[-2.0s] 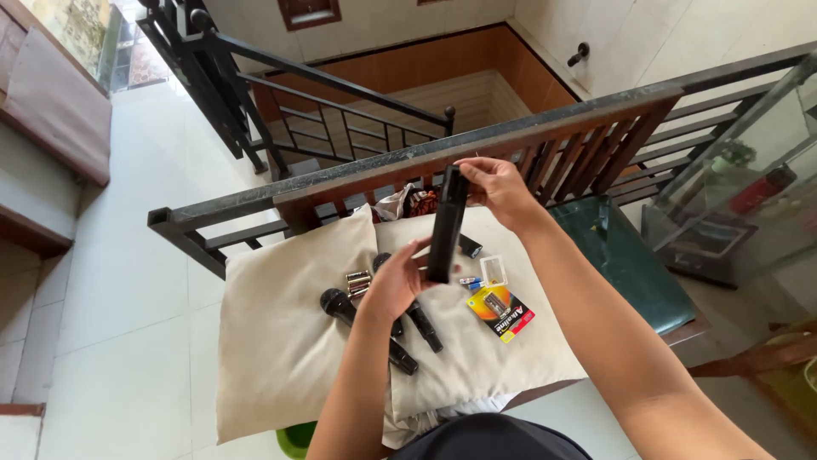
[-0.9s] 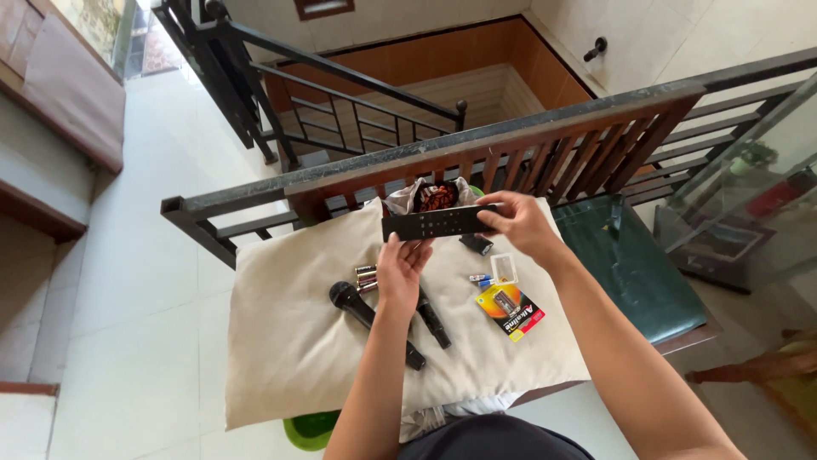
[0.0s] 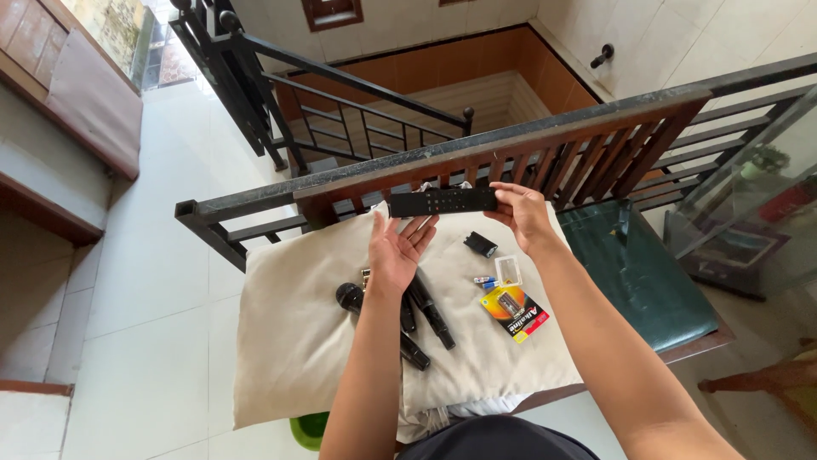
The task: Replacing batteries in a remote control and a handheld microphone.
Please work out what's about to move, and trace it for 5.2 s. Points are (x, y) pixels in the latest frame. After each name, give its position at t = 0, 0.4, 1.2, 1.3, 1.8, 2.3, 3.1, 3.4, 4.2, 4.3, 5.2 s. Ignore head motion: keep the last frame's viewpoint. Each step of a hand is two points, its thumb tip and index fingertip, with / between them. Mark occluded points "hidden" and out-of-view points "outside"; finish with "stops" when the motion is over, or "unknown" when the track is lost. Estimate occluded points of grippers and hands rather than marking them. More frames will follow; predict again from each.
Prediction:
black remote control: (443, 202) (456, 221) (444, 229) (439, 241) (398, 232) (396, 231) (386, 221) (383, 221) (390, 223) (392, 223) (402, 230)
blue and white battery: (483, 280) (483, 280) (483, 280) (483, 280) hidden hidden (523, 155) (511, 166) (496, 171) (482, 176) (442, 222)
left hand: (373, 210)/(413, 203) (414, 231)/(413, 225) (470, 252)/(453, 229) (457, 248)/(439, 226) (410, 239)/(393, 216) (407, 240)/(390, 219) (397, 230)/(381, 208) (396, 226)/(380, 203) (401, 229)/(387, 206) (403, 230)/(389, 206) (414, 235)/(400, 211)
right hand: (500, 191)/(491, 184) (503, 196)/(498, 188) (435, 199)/(437, 200) (456, 190)/(453, 195) (478, 285)/(477, 280) (482, 259)/(483, 254) (536, 149)/(528, 143) (524, 159)/(517, 153) (506, 169)/(500, 150) (492, 182)/(486, 168) (456, 224)/(438, 221)

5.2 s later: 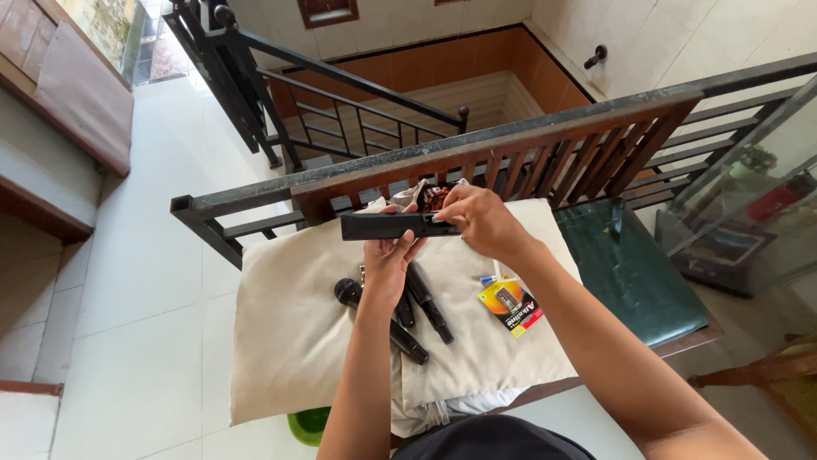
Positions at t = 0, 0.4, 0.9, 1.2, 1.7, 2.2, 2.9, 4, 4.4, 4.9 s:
blue and white battery: (489, 280) (489, 280) (489, 280) (489, 280) (489, 280) (489, 280) (489, 280) (475, 257) (485, 174) (512, 164)
left hand: (411, 231)/(397, 207) (408, 230)/(395, 207) (400, 229)/(387, 206) (406, 231)/(394, 207) (413, 231)/(399, 207) (412, 230)/(397, 205) (382, 230)/(375, 205) (385, 236)/(383, 216) (389, 230)/(386, 209) (387, 228)/(385, 208)
right hand: (454, 220)/(436, 216) (443, 221)/(435, 214) (462, 192)/(443, 200) (452, 205)/(444, 207) (453, 212)/(450, 212) (458, 204)/(444, 194) (465, 213)/(454, 201) (471, 251)/(471, 249) (502, 170)/(496, 173) (518, 160)/(507, 160)

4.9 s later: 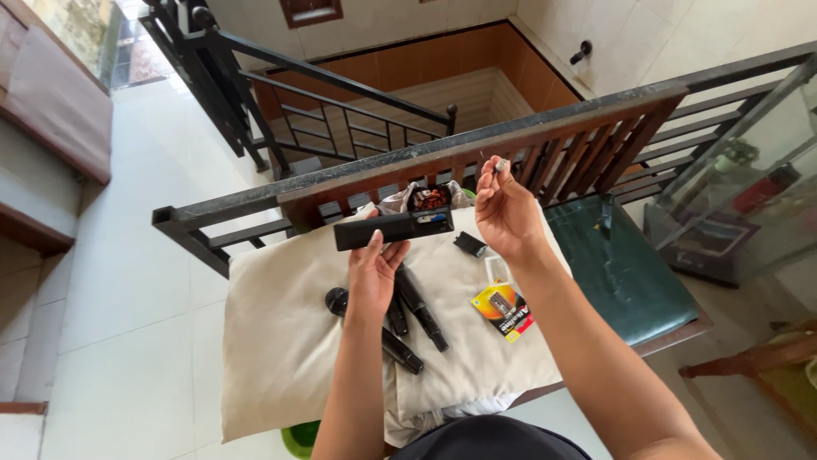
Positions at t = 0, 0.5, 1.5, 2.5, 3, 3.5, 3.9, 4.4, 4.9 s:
blue and white battery: (502, 166) (489, 169) (479, 173) (478, 177) (475, 167) (467, 166) (467, 173) (457, 203) (463, 207)
left hand: (378, 233)/(374, 212) (376, 234)/(373, 212) (379, 239)/(378, 219) (378, 238)/(377, 219) (377, 237)/(376, 218) (374, 225)/(375, 207) (373, 229)/(373, 209) (374, 231)/(372, 212) (370, 242)/(389, 220)
right hand: (507, 160)/(497, 161) (500, 166)/(489, 152) (468, 178)/(469, 166) (466, 184)/(463, 173) (461, 175)/(460, 178) (452, 175)/(450, 169) (460, 173)/(464, 157) (456, 199)/(465, 188) (452, 206)/(461, 201)

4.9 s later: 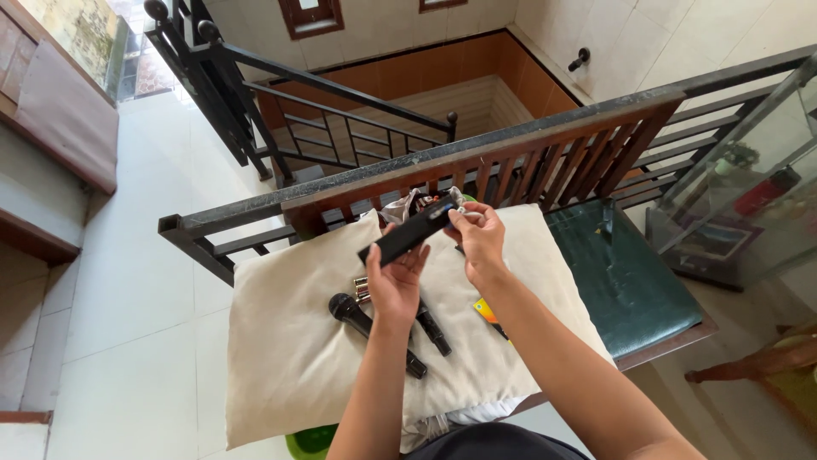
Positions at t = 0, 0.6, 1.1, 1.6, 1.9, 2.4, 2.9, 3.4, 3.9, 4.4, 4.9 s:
black remote control: (410, 233) (453, 276) (456, 268) (439, 249) (405, 234) (403, 233) (420, 240) (434, 246) (438, 254) (446, 265) (424, 241)
blue and white battery: (438, 212) (428, 239) (425, 242) (401, 237) (369, 236) (367, 237) (386, 240) (399, 243) (396, 244) (392, 245) (388, 246)
blue and white battery: (465, 211) hidden hidden hidden (482, 179) (479, 184) (410, 232) (402, 238) (401, 244) (394, 241) (388, 239)
left hand: (372, 246)/(391, 225) (431, 257)/(441, 252) (438, 259)/(435, 238) (421, 251)/(410, 225) (392, 241)/(377, 221) (390, 240)/(370, 219) (409, 245)/(392, 226) (424, 252)/(407, 234) (427, 258)/(416, 242) (436, 265)/(423, 248) (409, 249)/(395, 233)
right hand: (454, 210)/(462, 205) (432, 229)/(427, 216) (427, 229)/(421, 214) (442, 200)/(439, 189) (492, 170)/(482, 155) (484, 183)/(485, 170) (419, 228)/(418, 223) (413, 238)/(410, 231) (408, 249)/(408, 233) (418, 256)/(416, 243) (473, 211)/(452, 208)

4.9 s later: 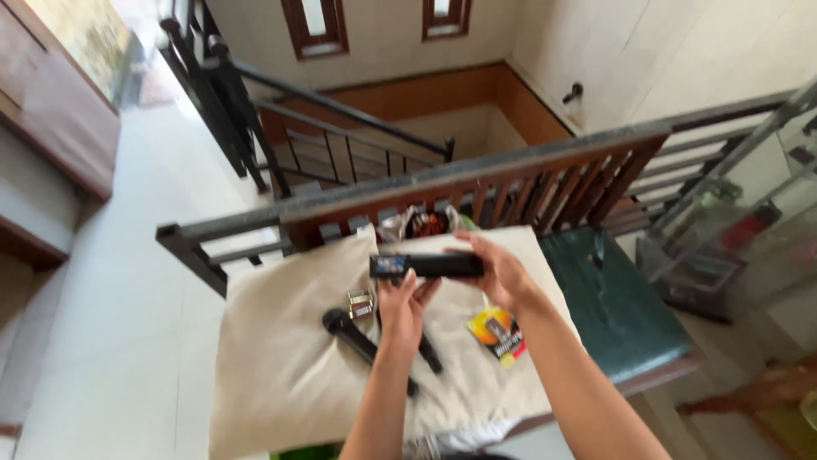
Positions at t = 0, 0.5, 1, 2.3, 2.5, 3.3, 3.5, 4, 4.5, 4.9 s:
black remote control: (426, 266) (437, 264) (437, 262) (437, 266) (435, 265) (434, 266) (435, 266) (433, 279) (404, 274) (401, 274)
blue and white battery: (391, 270) (404, 266) (404, 265) (404, 269) (402, 268) (401, 269) (402, 270) (399, 290) (375, 289) (373, 290)
blue and white battery: (391, 262) (404, 260) (404, 259) (404, 263) (402, 263) (401, 263) (401, 265) (398, 283) (372, 283) (370, 284)
left hand: (411, 273)/(398, 257) (357, 272)/(389, 253) (364, 270)/(389, 251) (376, 274)/(392, 258) (374, 273)/(389, 255) (374, 274)/(389, 257) (375, 275)/(389, 258) (371, 280)/(401, 262) (348, 286)/(372, 265) (345, 286)/(370, 265)
right hand: (476, 238)/(455, 234) (493, 242)/(470, 240) (499, 236)/(470, 236) (489, 246)/(468, 242) (487, 246)/(466, 242) (487, 245)/(465, 242) (487, 246)/(466, 241) (483, 249)/(460, 246) (470, 280)/(475, 265) (464, 298)/(463, 292)

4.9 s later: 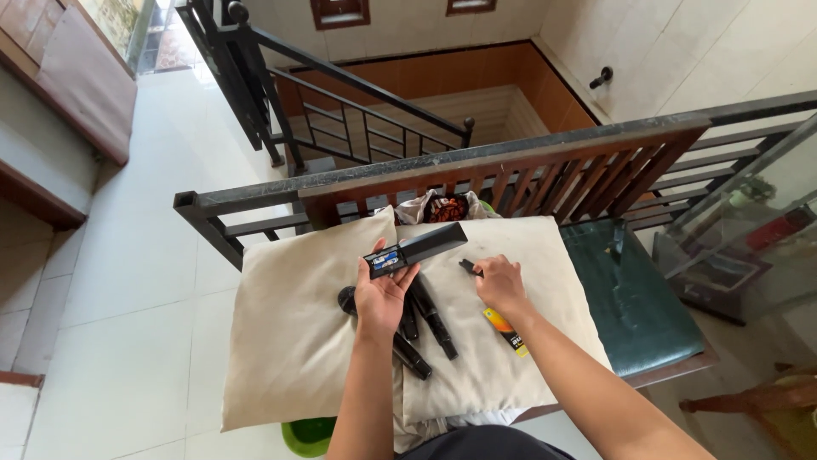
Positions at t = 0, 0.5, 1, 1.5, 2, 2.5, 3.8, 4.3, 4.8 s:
black remote control: (415, 250) (407, 248) (411, 251) (412, 252) (448, 271) (421, 265) (406, 268) stops
blue and white battery: (386, 264) (378, 265) (383, 267) (385, 268) (434, 297) (437, 296) hidden hidden hidden
blue and white battery: (383, 258) (376, 259) (381, 260) (383, 262) (428, 293) (431, 299) hidden hidden hidden
black battery cover: (471, 267) (509, 215) (514, 210) (506, 216) (487, 225) (464, 237) (439, 284) (442, 285) (441, 278)
left hand: (358, 259)/(384, 239) (350, 263)/(375, 240) (355, 263)/(380, 242) (358, 264)/(383, 244) (414, 286)/(440, 260) (411, 266)/(426, 258) (410, 272)/(402, 258) (428, 278)/(404, 258) (415, 268)/(396, 253)
right hand: (477, 278)/(476, 272) (523, 226)/(522, 230) (525, 218)/(514, 215) (518, 226)/(513, 224) (499, 231)/(489, 232) (477, 239)/(467, 239) (438, 284)/(442, 267) (441, 281)/(445, 267) (444, 273)/(440, 274)

